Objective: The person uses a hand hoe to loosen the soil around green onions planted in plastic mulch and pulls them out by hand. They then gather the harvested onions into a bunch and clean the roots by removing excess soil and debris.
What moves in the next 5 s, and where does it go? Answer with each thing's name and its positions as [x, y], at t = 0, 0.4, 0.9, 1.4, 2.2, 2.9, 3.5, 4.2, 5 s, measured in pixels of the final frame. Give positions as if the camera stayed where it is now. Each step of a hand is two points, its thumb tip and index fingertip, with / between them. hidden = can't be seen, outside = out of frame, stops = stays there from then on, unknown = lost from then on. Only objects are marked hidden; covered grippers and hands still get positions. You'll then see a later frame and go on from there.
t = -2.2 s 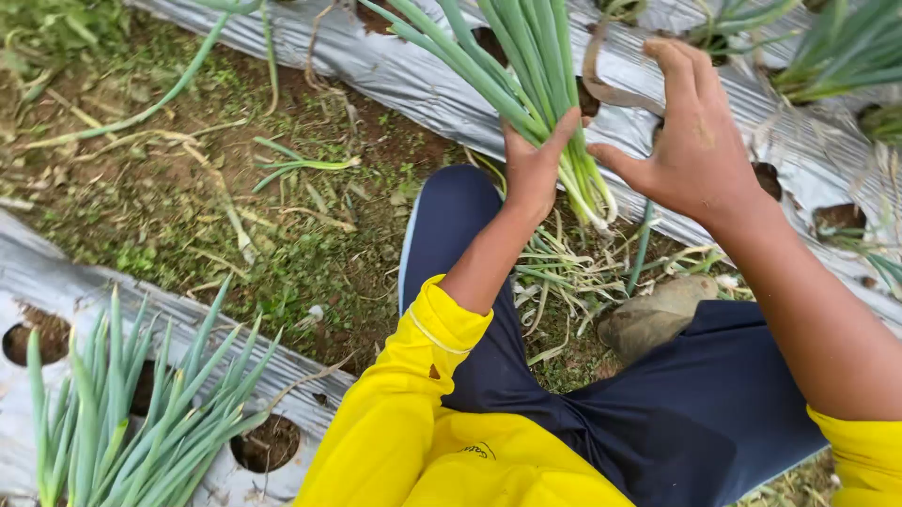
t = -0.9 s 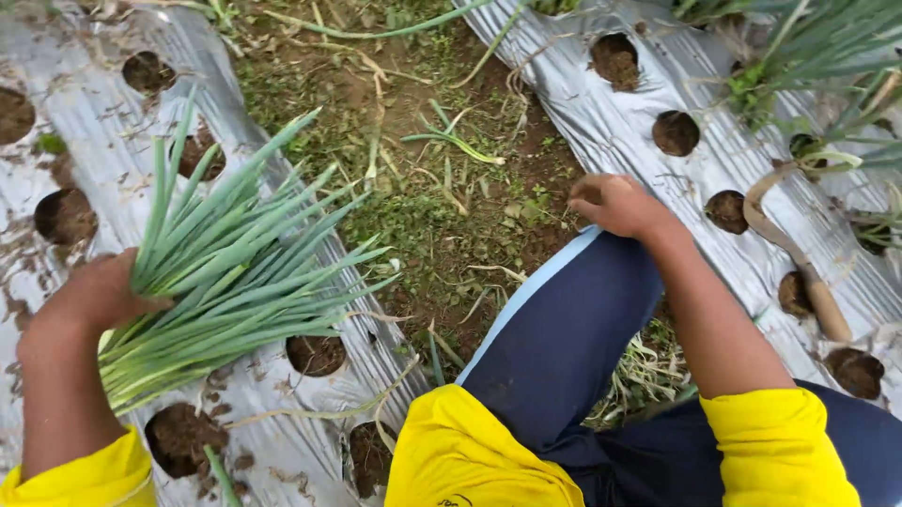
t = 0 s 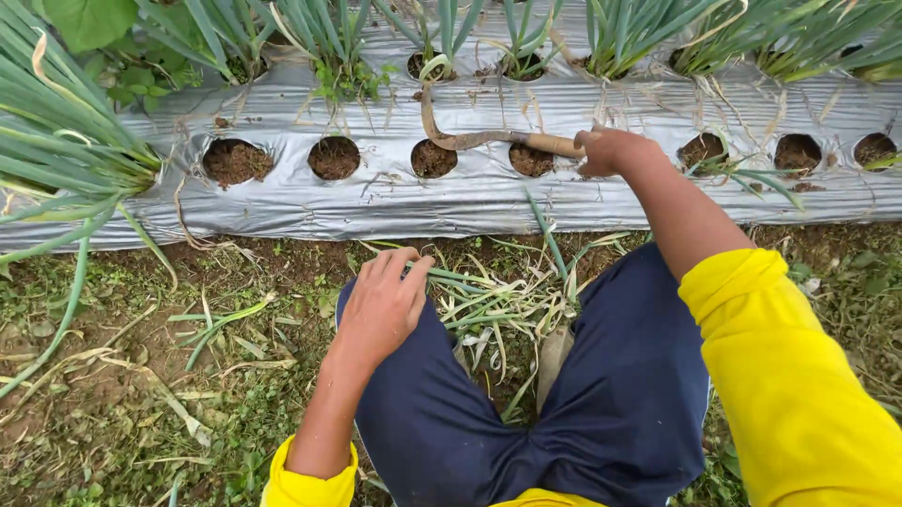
curved hand hoe (sickle) with wooden handle: [486, 138] [480, 139] [487, 146] [514, 183] [491, 197] [490, 203] [490, 202] [485, 178] [374, 141]
left hand: [418, 282]/[430, 264] [444, 217]/[454, 205] [438, 219]/[444, 206] [396, 181]/[407, 177] [429, 196]/[429, 189] [435, 191]/[435, 192] [433, 187]/[432, 192] [409, 149]/[417, 164] [317, 260]/[271, 218]
right hand: [579, 174]/[579, 146] [546, 161]/[543, 135] [552, 171]/[552, 142] [580, 139]/[579, 146] [558, 140]/[546, 145] [550, 144]/[549, 152] [552, 143]/[552, 151] [537, 131]/[536, 138] [413, 194]/[421, 175]

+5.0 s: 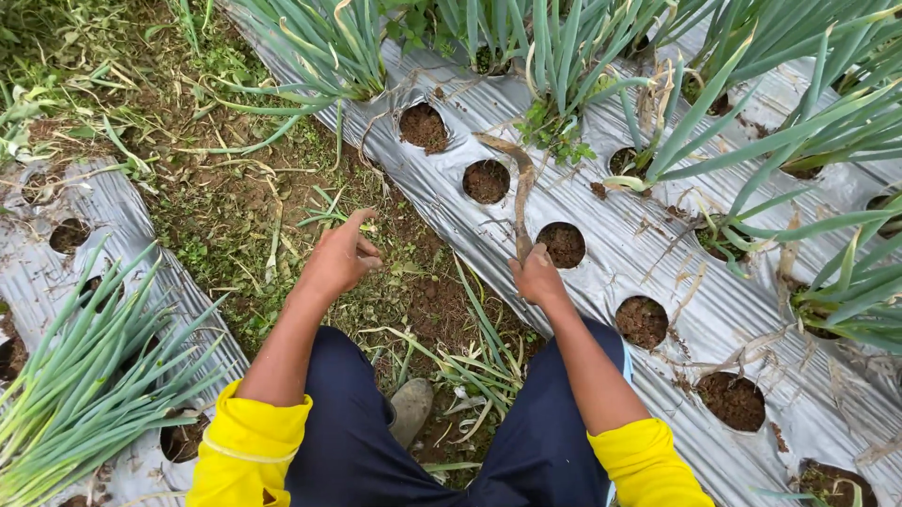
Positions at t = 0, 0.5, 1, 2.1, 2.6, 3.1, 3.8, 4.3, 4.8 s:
curved hand hoe (sickle) with wooden handle: [521, 200] [522, 207] [483, 181] [518, 171] [518, 171] [475, 139] [466, 109] stops
large green onion clump with soil-covered roots: [327, 49] [327, 49] [327, 49] [297, 20] [292, 49] [275, 55] [268, 73] [266, 89] [273, 103]
left hand: [374, 269]/[375, 215] [375, 251]/[387, 222] [394, 173]/[401, 165] [388, 90]/[385, 78] [382, 93]/[377, 80] [368, 75]/[365, 68] [360, 89]/[364, 92] [359, 96]/[364, 101] [362, 98]/[362, 96]
right hand: [513, 263]/[539, 251] [512, 264]/[533, 257] [478, 245]/[494, 236] [490, 220]/[497, 218] [490, 221]/[499, 219] [442, 209]/[458, 209] [446, 153]/[473, 148] [451, 148]/[475, 143] [452, 150]/[477, 142]

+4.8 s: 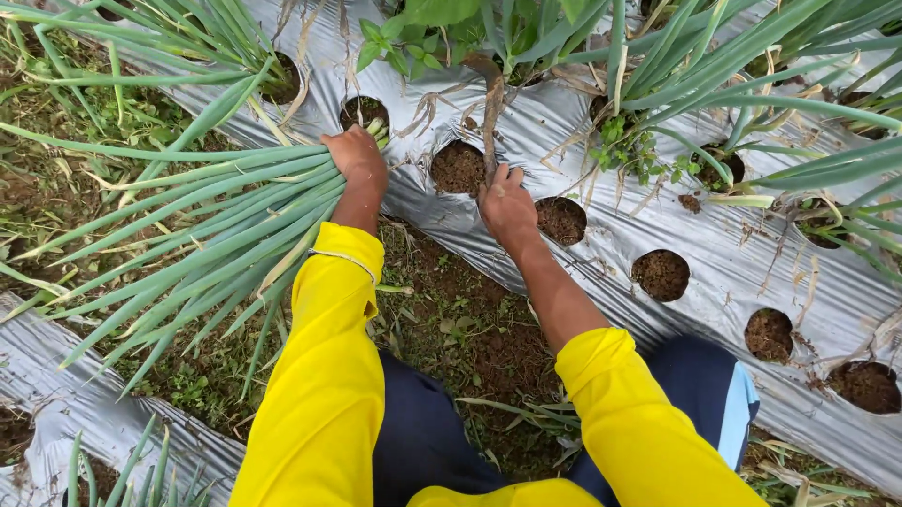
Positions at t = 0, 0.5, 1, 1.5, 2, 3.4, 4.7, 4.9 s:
curved hand hoe (sickle) with wooden handle: [490, 130] [485, 132] [485, 127] [483, 125] [485, 128] [482, 124] [465, 303] [378, 391]
large green onion clump with soil-covered roots: [261, 197] [206, 176] [222, 236] [182, 121] [220, 258] [208, 244] outside hidden
left hand: [355, 146]/[351, 142] [323, 131]/[324, 133] [333, 162]/[331, 156] [311, 129]/[311, 117] [328, 191]/[320, 177] [325, 169]/[292, 140] outside outside
right hand: [485, 185]/[506, 167] [479, 189]/[501, 168] [480, 184]/[499, 166] [482, 181]/[500, 163] [480, 186]/[498, 171] [481, 184]/[497, 167] [506, 419]/[524, 402] outside/[493, 500]

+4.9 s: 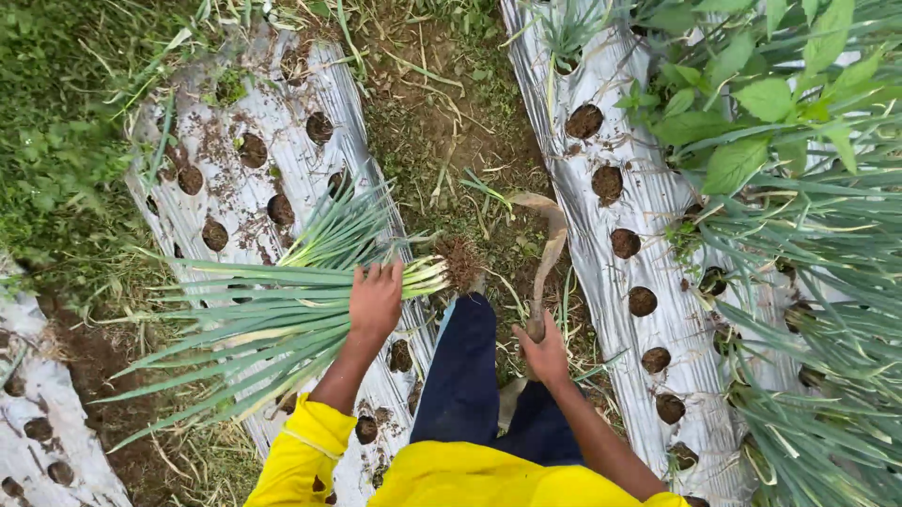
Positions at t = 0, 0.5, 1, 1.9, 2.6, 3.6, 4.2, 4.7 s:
curved hand hoe (sickle) with wooden handle: [548, 261] [394, 267] [411, 258] [393, 243] [449, 254] [449, 282] [457, 356] [430, 400]
large green onion clump with soil-covered roots: [310, 303] [318, 399] [413, 440] [403, 431] [391, 420] [271, 485] outside outside
left hand: [396, 302]/[398, 265] [396, 352]/[377, 305] [420, 388]/[348, 335] [408, 388]/[353, 320] [427, 363]/[369, 320] [365, 391]/[356, 368] [356, 467]/[351, 452] outside
right hand: [523, 323]/[550, 308] [378, 355]/[419, 309] [407, 336]/[411, 298] [419, 354]/[418, 321] [531, 321]/[521, 259] [532, 325]/[531, 308] [530, 379]/[512, 351] [503, 411]/[481, 367]

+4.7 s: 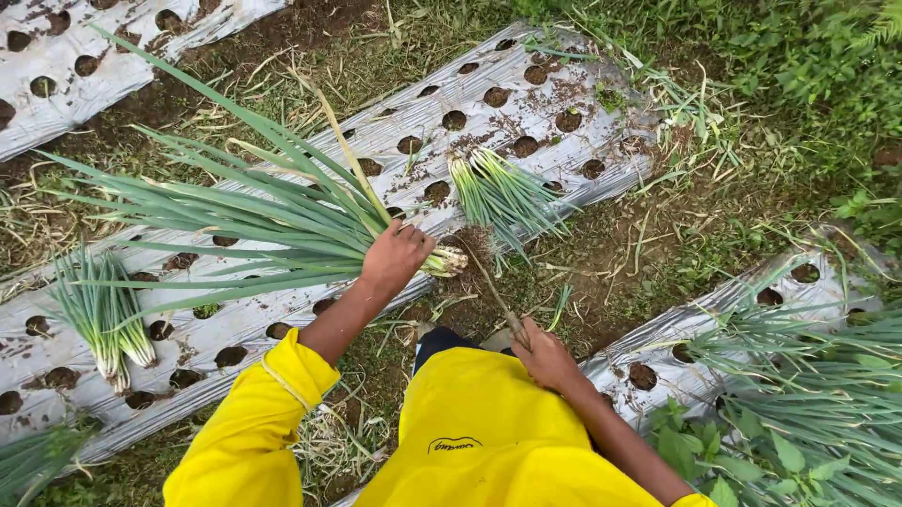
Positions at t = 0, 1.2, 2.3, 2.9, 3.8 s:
curved hand hoe (sickle) with wooden handle: [493, 292] [402, 288] [376, 249] [402, 266] [361, 291]
large green onion clump with soil-covered roots: [317, 237] [245, 318] [142, 295] [176, 314] [289, 362]
left hand: [413, 254]/[421, 244] [317, 298]/[321, 264] [251, 261]/[253, 255] [265, 279]/[265, 267] [332, 319]/[303, 289]
right hand: [509, 345]/[522, 324] [437, 337]/[442, 329] [409, 306]/[417, 285] [433, 331]/[440, 310] [408, 342]/[414, 316]

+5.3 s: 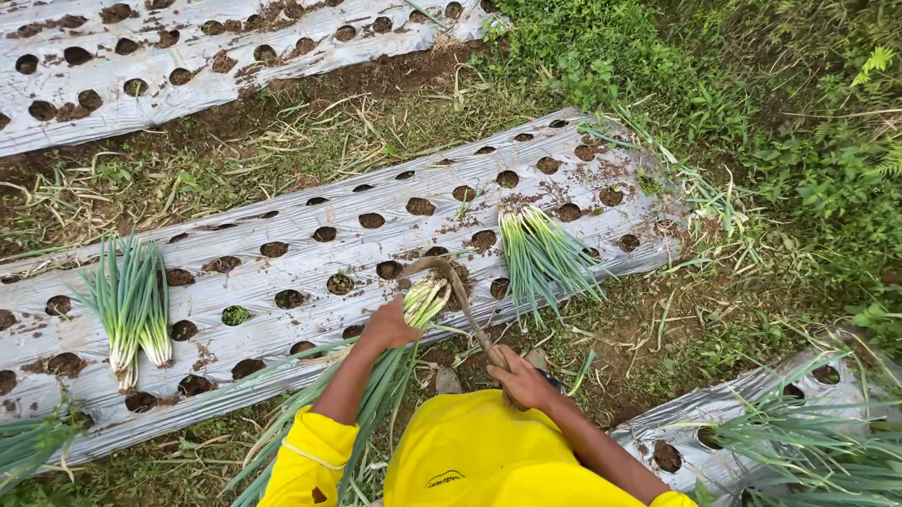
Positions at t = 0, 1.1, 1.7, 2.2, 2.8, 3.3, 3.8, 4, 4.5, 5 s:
curved hand hoe (sickle) with wooden handle: [471, 317] [474, 277] [474, 303] [488, 306] [507, 255] [521, 254] [511, 260] [501, 259] [525, 234] [519, 220]
large green onion clump with soil-covered roots: [378, 355] [369, 361] [375, 364] [386, 358] [375, 317] [411, 334] [411, 343] [406, 346] [427, 331] [436, 351]
left hand: [426, 335]/[400, 298] [417, 328]/[389, 290] [417, 337]/[391, 298] [423, 328]/[394, 286] [432, 318]/[429, 283] [456, 330]/[457, 298] [460, 330]/[458, 298] [459, 329]/[459, 299] [479, 358]/[461, 283] [474, 381]/[471, 292]
right hand: [492, 367]/[503, 349] [496, 349]/[506, 329] [496, 357]/[500, 345] [504, 361]/[517, 345] [478, 326]/[480, 313] [481, 314]/[488, 304] [476, 317]/[476, 314] [473, 318]/[481, 325] [487, 317]/[505, 332] [475, 342]/[495, 351]

